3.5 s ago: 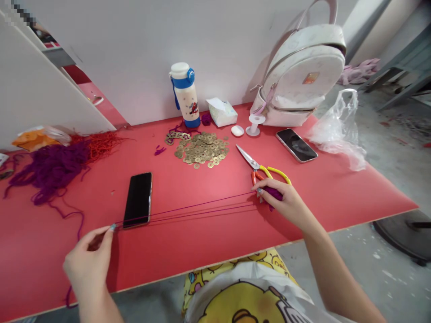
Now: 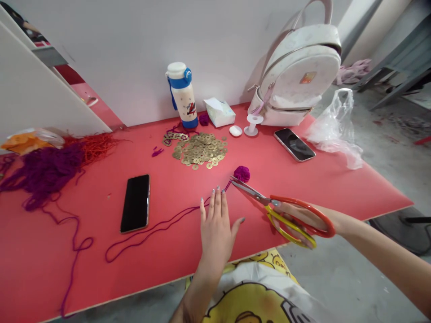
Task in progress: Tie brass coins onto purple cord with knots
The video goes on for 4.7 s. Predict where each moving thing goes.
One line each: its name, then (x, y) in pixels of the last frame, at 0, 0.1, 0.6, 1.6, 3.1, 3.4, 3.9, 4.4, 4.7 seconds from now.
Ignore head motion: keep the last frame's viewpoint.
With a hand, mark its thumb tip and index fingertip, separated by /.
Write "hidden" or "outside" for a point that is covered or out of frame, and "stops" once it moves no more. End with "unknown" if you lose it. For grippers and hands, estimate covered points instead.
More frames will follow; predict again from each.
red and yellow scissors: (271, 204) (271, 203) (270, 201) (261, 164) (256, 155) stops
length of purple cord: (166, 223) (166, 223) (166, 223) (165, 224) (150, 231) (150, 231) (159, 227) stops
left hand: (240, 215)/(225, 192) (240, 215)/(225, 193) (239, 215)/(225, 192) (238, 214)/(225, 192) (220, 176)/(221, 182) (212, 171)/(215, 173) (221, 185)/(223, 184) (219, 178)/(219, 179) (218, 176)/(218, 178)
right hand: (276, 203)/(293, 230) (274, 203)/(297, 229) (272, 213)/(286, 220) (269, 168)/(273, 165) (217, 163)/(211, 163) (219, 162)/(213, 163) (228, 170)/(223, 171) (226, 171)/(221, 173) (225, 172)/(222, 175)

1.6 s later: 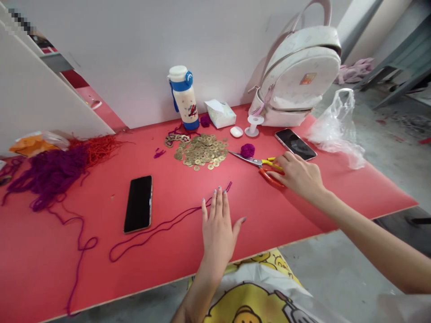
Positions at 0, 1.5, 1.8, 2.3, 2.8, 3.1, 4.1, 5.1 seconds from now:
red and yellow scissors: (263, 164) (257, 156) stops
length of purple cord: (168, 224) (153, 231) (153, 231) (162, 227) stops
left hand: (240, 215)/(227, 192) (221, 177)/(222, 182) (214, 172)/(217, 174) (223, 185)/(225, 185) (220, 179)/(220, 179) (220, 177)/(220, 179) (221, 177)/(217, 175) (222, 178)/(222, 174)
right hand: (270, 169)/(275, 165) (219, 164)/(213, 164) (221, 163)/(215, 164) (229, 170)/(224, 172) (228, 172)/(223, 174) (227, 173)/(223, 175) (225, 177)/(220, 174) (223, 174)/(226, 177)

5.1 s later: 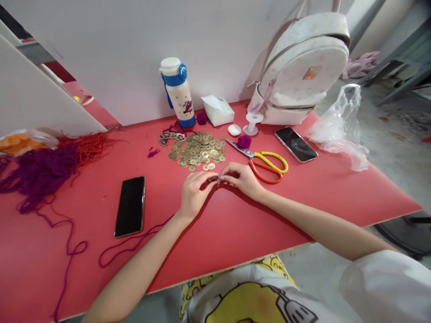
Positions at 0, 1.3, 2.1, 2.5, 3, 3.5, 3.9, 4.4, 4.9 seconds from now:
length of purple cord: (154, 230) (214, 179) (230, 183) (238, 186) (234, 189) (219, 201) (246, 209) stops
brass coin: (218, 179) (204, 179) (152, 209) (161, 215) (152, 214) (160, 215) (185, 219) (184, 220) (180, 216)
left hand: (218, 180)/(218, 176) (210, 183)/(209, 177) (151, 213)/(150, 203) (161, 214)/(158, 209) (154, 213)/(149, 211) (163, 213)/(152, 214) (187, 219)/(177, 217) (186, 221)/(176, 219) (179, 217)/(172, 216)
right hand: (219, 176)/(222, 179) (222, 174)/(222, 177) (309, 150)/(310, 153) (321, 150)/(323, 150) (313, 155)/(322, 157) (284, 168)/(284, 167) (192, 217)/(183, 218) (191, 222)/(184, 220) (195, 225)/(194, 228)

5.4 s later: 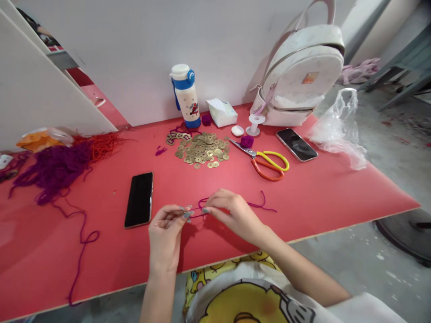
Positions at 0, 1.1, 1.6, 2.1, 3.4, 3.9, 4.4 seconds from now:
length of purple cord: (200, 208) (197, 200) (203, 192) (204, 192) (214, 196) stops
brass coin: (187, 213) (124, 217) (218, 206) (214, 205) (219, 210) stops
left hand: (190, 213)/(178, 210) (126, 216)/(118, 215) (216, 206)/(222, 205) (211, 202)/(214, 199) (218, 208)/(219, 207) stops
right hand: (205, 208)/(204, 214) (265, 181)/(266, 186) (217, 195)/(217, 198) (214, 192)/(213, 195) (221, 182)/(215, 184) (219, 185)/(213, 187) (219, 185)/(216, 186)

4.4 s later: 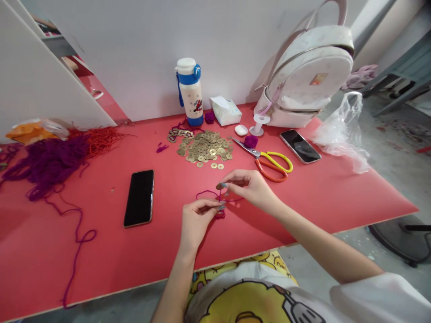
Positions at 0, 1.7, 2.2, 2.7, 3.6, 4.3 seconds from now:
length of purple cord: (220, 197) (272, 164) (283, 168) (246, 181) (246, 188) (259, 189)
brass coin: (222, 209) (219, 207) (223, 210) (215, 204) (201, 196) (199, 194)
brass coin: (220, 187) (231, 200) (226, 207) (218, 201) (204, 194) (201, 192)
left hand: (220, 206)/(221, 205) (218, 206)/(219, 194) (223, 208)/(228, 207) (215, 203)/(215, 199) (202, 195)/(197, 192) (198, 194)/(194, 191)
right hand: (224, 185)/(220, 186) outside unknown

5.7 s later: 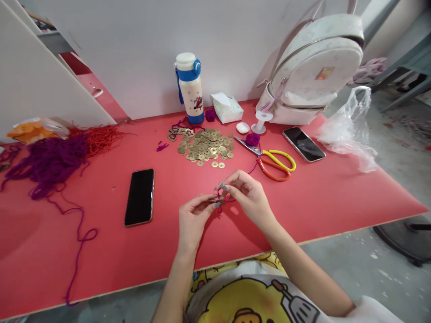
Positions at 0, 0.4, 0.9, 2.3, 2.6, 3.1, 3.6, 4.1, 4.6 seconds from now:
length of purple cord: (228, 199) (223, 197) (225, 199) (221, 204) (218, 205) (218, 205) (218, 202) (218, 206) (218, 208)
brass coin: (218, 204) (217, 204) (216, 203) (209, 199) (208, 198) (212, 200) stops
left hand: (218, 203)/(217, 197) (218, 203)/(216, 200) (217, 203)/(214, 199) (214, 199)/(204, 192) (211, 198)/(200, 192) (211, 199)/(199, 193) (214, 199)/(201, 194) stops
right hand: (223, 185)/(225, 188) (224, 190)/(218, 187) (224, 191)/(220, 195) (221, 196)/(215, 198) (221, 197)/(212, 196) (214, 198)/(211, 198) (217, 191)/(213, 198) (217, 192)/(214, 196) (216, 196)/(214, 195)

